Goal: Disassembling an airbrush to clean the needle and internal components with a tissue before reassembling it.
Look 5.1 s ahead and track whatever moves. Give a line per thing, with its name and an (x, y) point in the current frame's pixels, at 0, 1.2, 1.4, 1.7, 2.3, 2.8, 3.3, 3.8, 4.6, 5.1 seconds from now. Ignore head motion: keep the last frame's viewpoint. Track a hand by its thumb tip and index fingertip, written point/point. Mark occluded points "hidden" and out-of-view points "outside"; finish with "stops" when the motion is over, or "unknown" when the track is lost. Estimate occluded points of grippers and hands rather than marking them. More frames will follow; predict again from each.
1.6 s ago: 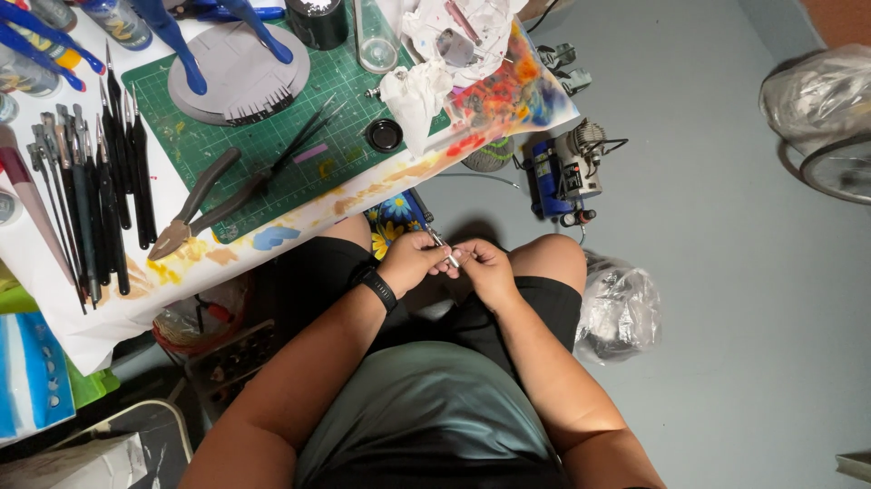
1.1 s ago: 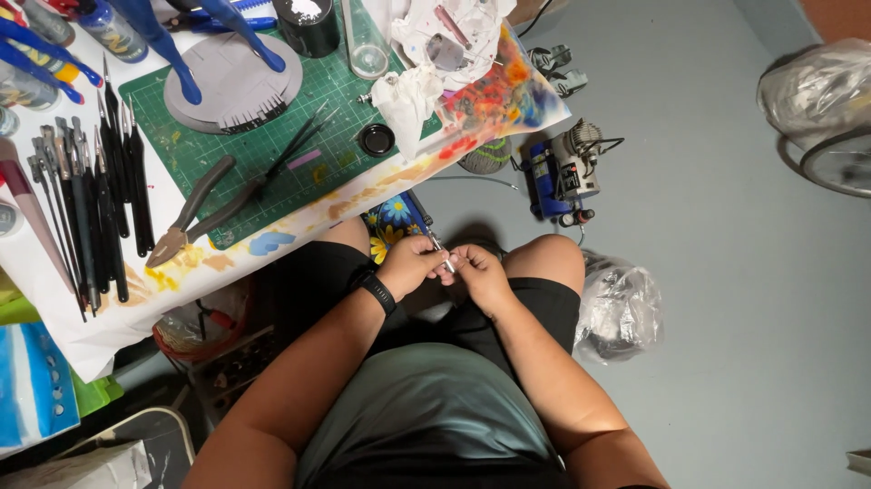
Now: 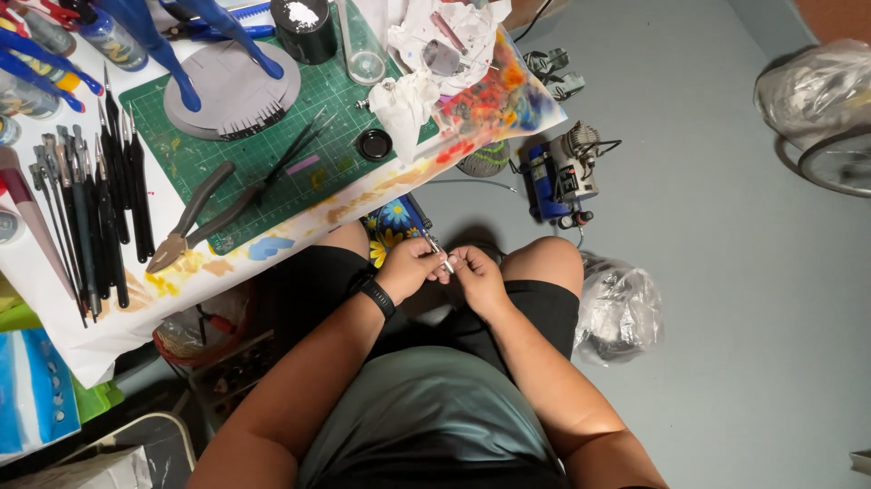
left hand: (446, 256)/(446, 259) (446, 258)/(446, 260) (446, 257)/(447, 259) (445, 258)/(447, 260) (444, 257)/(446, 258) (444, 257)/(447, 256) (445, 256)/(454, 249) stops

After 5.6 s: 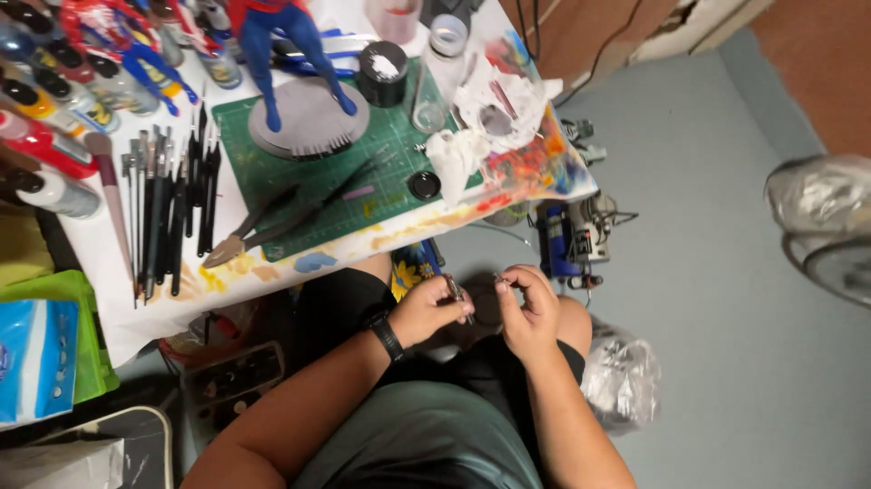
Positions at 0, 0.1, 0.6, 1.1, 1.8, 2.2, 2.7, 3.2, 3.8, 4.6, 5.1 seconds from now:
silver airbrush body: (457, 296) (458, 298) (387, 323) (377, 302) (434, 297) (421, 302) (400, 307) (398, 315) stops
small metal airbrush part: (502, 281) (487, 260) (427, 221) (367, 183) hidden hidden hidden hidden hidden hidden hidden
left hand: (469, 307)/(469, 301) (468, 311)/(467, 304) (396, 333)/(393, 335) (395, 300)/(390, 301) (439, 307)/(432, 288) (410, 307)/(414, 302) (392, 316)/(396, 310) (390, 323)/(395, 321) (388, 323)/(394, 318) (388, 325)/(397, 316) (387, 326)/(388, 327)
right hand: (501, 281)/(502, 278) (484, 264)/(486, 258) (361, 191)/(365, 189) (395, 330)/(395, 297) (473, 309)/(465, 298) (441, 298)/(430, 291) (370, 72)/(362, 64) (344, 63)/(356, 59) (318, 57)/(326, 17) outside/(222, 40) (267, 6)/(258, 54)

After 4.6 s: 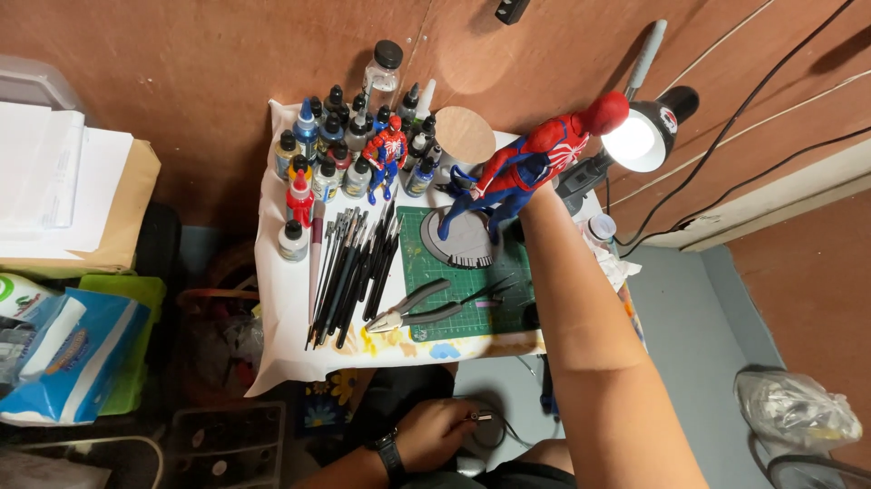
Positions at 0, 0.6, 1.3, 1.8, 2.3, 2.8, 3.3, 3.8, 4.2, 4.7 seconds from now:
silver airbrush body: (479, 417) (479, 419) (477, 421) (475, 419) (474, 422) (487, 422) (498, 421) stops
clear plastic pipette: hidden hidden hidden hidden (667, 230) (608, 350) (573, 321) (561, 317) (561, 313) (562, 309)
left hand: (474, 426)/(478, 419) (474, 427)/(471, 427) (474, 430)/(474, 425) (470, 425)/(471, 421) (470, 428)/(473, 416) (482, 428)/(479, 427) (492, 426)/(496, 420) stops
right hand: (529, 145)/(482, 191) (498, 172)/(474, 195) (583, 123)/(490, 158) (562, 172)/(558, 177) (662, 242)/(664, 243) (620, 364)/(620, 356) (594, 323)/(588, 322) (592, 317)/(579, 313) stops

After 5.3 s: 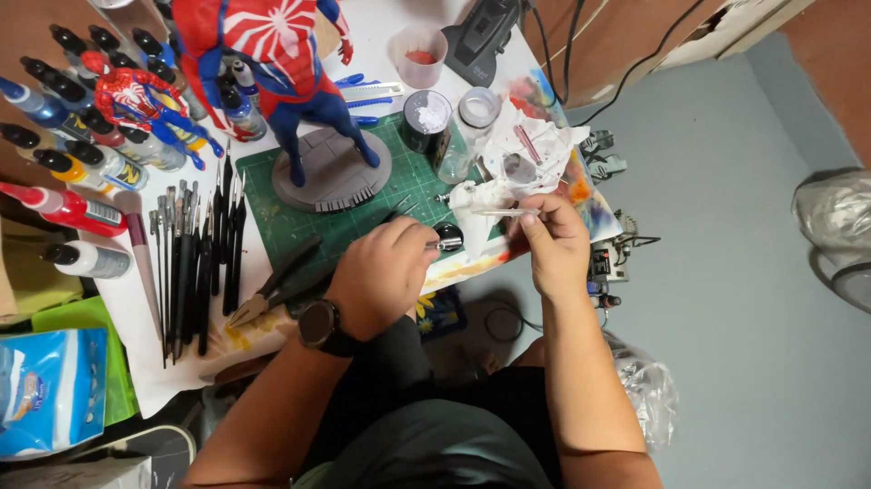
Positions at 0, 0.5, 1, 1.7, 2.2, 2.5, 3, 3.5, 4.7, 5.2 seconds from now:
clear plastic pipette: (506, 212) (491, 244) (482, 250) (470, 251) (471, 250) (470, 251) (472, 249) (497, 210) (424, 195) (424, 195)
right hand: (525, 215)/(523, 204) (509, 244)/(514, 233) (492, 253)/(491, 245) (485, 259)/(479, 250) (487, 255)/(481, 251) (489, 258)/(481, 253) (493, 257)/(484, 249) (507, 223)/(513, 209) (529, 203)/(526, 190) (522, 227)/(521, 219)

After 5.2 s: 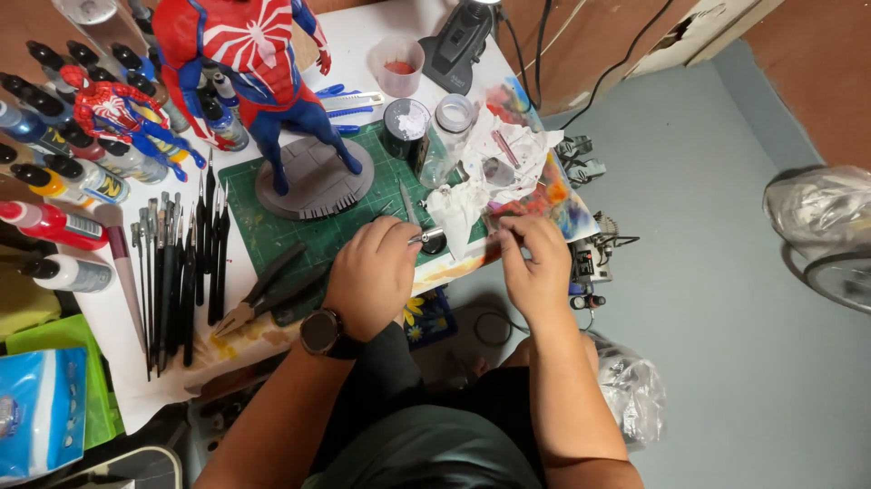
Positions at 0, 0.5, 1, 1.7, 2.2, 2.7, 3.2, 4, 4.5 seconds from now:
silver airbrush body: (426, 236) (412, 226) (415, 306) (398, 304) (441, 220) (454, 215) (470, 222) (471, 223) hidden
black tweezers: (381, 213) (381, 213) (381, 213) (420, 227) (525, 223) (533, 227) (535, 248) (541, 234) (531, 242)
left hand: (421, 242)/(415, 229) (408, 237)/(403, 225) (406, 317)/(406, 303) (387, 317)/(386, 300) (434, 227)/(431, 218) (443, 216)/(444, 212) (460, 222)/(462, 221) (464, 225)/(461, 224) (463, 222)/(484, 204)
right hand: (503, 227)/(501, 219) (465, 233)/(462, 221) (423, 236)/(414, 229) (399, 230)/(393, 221) (521, 227)/(523, 218) (534, 223)/(533, 219) (536, 240)/(536, 238) (538, 228)/(539, 225) (523, 230)/(522, 227)

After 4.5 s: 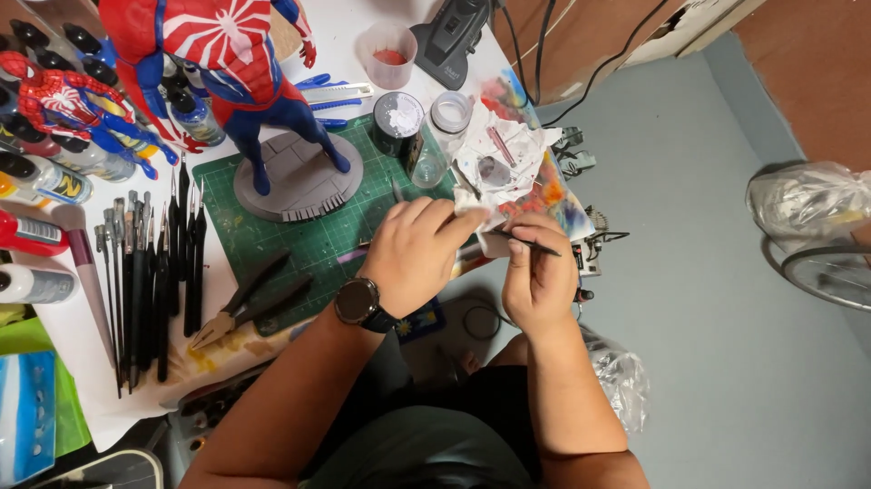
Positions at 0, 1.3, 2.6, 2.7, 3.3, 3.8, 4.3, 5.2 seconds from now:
silver airbrush body: hidden hidden (502, 298) (503, 299) (512, 315) (510, 322) (500, 303) (490, 305)
black tweezers: (525, 243) (529, 213) (596, 349) (596, 367) (603, 376) (598, 353) (580, 385) (582, 373)
crumpled white tissue: (479, 217) (488, 222) (545, 316) (549, 320) (556, 333) (544, 331) stops
left hand: (457, 226)/(479, 207) (462, 230)/(472, 214) (524, 311)/(523, 301) (524, 315)/(524, 305) (531, 329)/(532, 321) (527, 332)/(527, 323) (517, 321)/(520, 312) (504, 317)/(508, 311)
right hand: (519, 235)/(519, 232) (525, 211)/(521, 210) (591, 345)/(587, 341) (584, 361)/(577, 357) (596, 374)/(589, 370) (597, 353)/(593, 348) (573, 378)/(571, 375) (575, 371)/(569, 361)

